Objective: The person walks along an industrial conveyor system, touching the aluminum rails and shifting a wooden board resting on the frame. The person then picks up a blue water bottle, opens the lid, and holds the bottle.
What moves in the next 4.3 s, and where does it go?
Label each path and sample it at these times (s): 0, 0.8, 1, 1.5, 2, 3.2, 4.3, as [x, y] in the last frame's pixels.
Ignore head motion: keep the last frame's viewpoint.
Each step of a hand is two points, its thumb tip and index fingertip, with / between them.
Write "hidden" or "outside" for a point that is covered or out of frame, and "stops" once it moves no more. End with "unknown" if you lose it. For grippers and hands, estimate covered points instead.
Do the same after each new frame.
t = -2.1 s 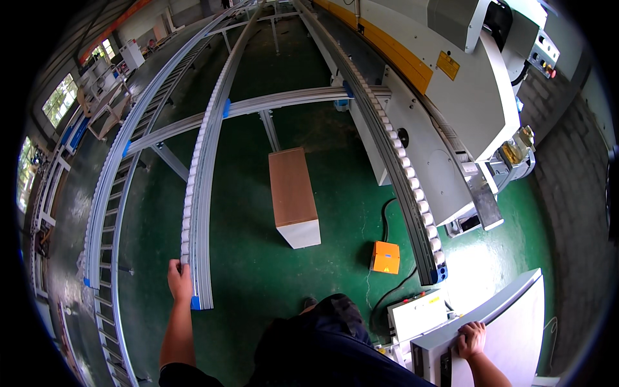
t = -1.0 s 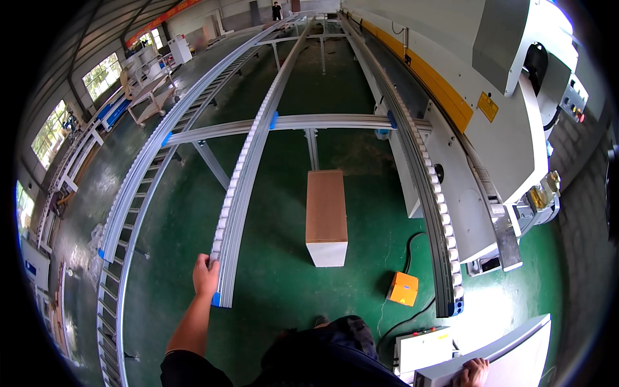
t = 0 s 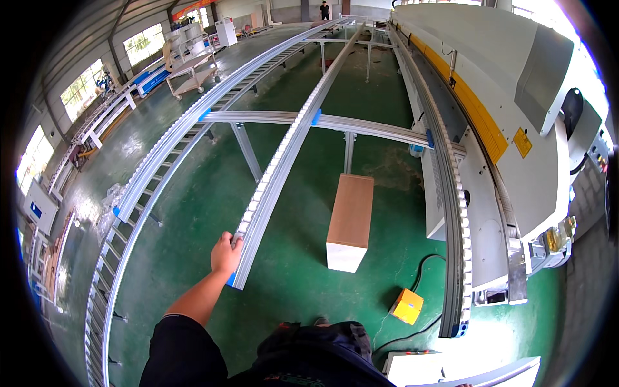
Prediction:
left hand: [239, 239]/[232, 241] [249, 259]/[237, 235] [255, 274]/[259, 249] [249, 285]/[243, 279] [245, 282]/[242, 279] [241, 278]/[239, 275] [240, 274]/[237, 271]

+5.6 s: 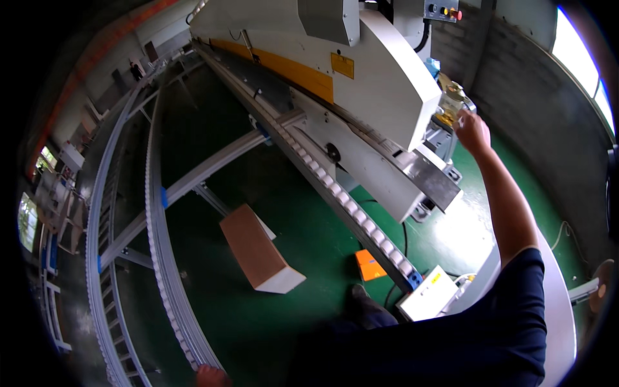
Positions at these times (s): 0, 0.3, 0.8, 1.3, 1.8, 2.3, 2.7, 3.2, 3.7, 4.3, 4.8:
translucent blue water bottle: [432, 74] [432, 74] [427, 80] [424, 78] [448, 77] [455, 202] [338, 313] [360, 290] [371, 315] [339, 281] [318, 304]
light blue bottle lid with straw and black handle: [432, 64] [432, 64] [431, 67] [420, 66] [467, 58] [503, 160] [348, 302] [359, 246] [359, 294] [338, 275] [307, 298]
left hand: [235, 383]/[227, 378] [249, 364]/[241, 364] [257, 345]/[251, 346] [258, 334]/[253, 334] [266, 332]/[265, 332] [360, 284]/[346, 252] [350, 329]/[335, 293] [372, 331]/[356, 287] [366, 317]/[366, 264] [357, 272]/[316, 258] [316, 295]/[278, 312]
right hand: [456, 123]/[458, 117] [442, 82]/[448, 72] [431, 72]/[432, 60] [417, 70]/[421, 59] [464, 54]/[478, 45] [498, 162]/[513, 124] [349, 314]/[363, 270] [352, 322]/[359, 263] [373, 342]/[353, 282] [329, 298]/[354, 259] [317, 322]/[329, 286]

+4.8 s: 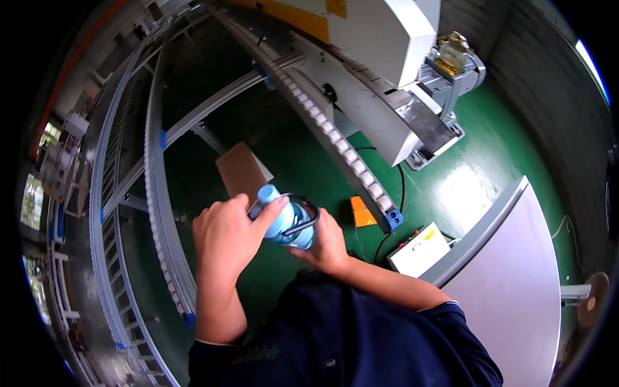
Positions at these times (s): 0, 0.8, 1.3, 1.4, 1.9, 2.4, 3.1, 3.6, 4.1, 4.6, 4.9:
translucent blue water bottle: [297, 230] [310, 246] [330, 229] [327, 233] [314, 232] [313, 224] [312, 225] [313, 225] [312, 226] [341, 214] [367, 252]
light blue bottle lid with straw and black handle: [275, 209] [276, 231] [290, 218] [286, 229] [281, 223] [230, 176] [171, 180] [171, 180] [162, 184] [137, 209] [139, 250]
left hand: [282, 204]/[246, 222] [292, 248]/[295, 210] [294, 234]/[272, 209] [292, 259]/[297, 205] [281, 264]/[299, 186] [248, 195]/[232, 161] [180, 189]/[171, 159] [179, 192]/[170, 160] [164, 194]/[162, 163] [118, 214]/[146, 194] [130, 256]/[145, 235]
right hand: [294, 249]/[307, 209] [299, 265]/[304, 220] [311, 250]/[327, 206] [309, 254]/[325, 207] [300, 254]/[315, 213] [304, 250]/[323, 208] [305, 250]/[322, 208] [305, 251]/[323, 209] [304, 252]/[321, 210] [315, 249]/[344, 194] [330, 226]/[336, 189]

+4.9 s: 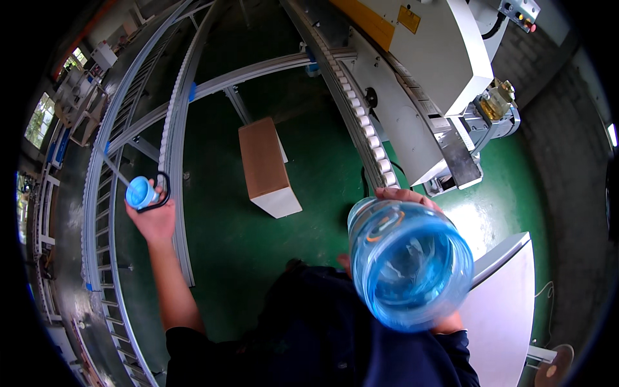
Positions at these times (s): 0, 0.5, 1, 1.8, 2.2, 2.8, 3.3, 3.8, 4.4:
translucent blue water bottle: [406, 261] [437, 285] [460, 276] [525, 275] [564, 278] [584, 272] [580, 272] [572, 270] [525, 264]
light blue bottle lid with straw and black handle: [141, 193] [146, 230] stops
left hand: [129, 197]/[152, 179] [135, 236]/[148, 219] [133, 240]/[143, 222] [137, 239]/[148, 222] stops
right hand: [377, 226]/[394, 192] [398, 261]/[472, 228] [491, 267]/[470, 192] [509, 276]/[531, 204] unknown

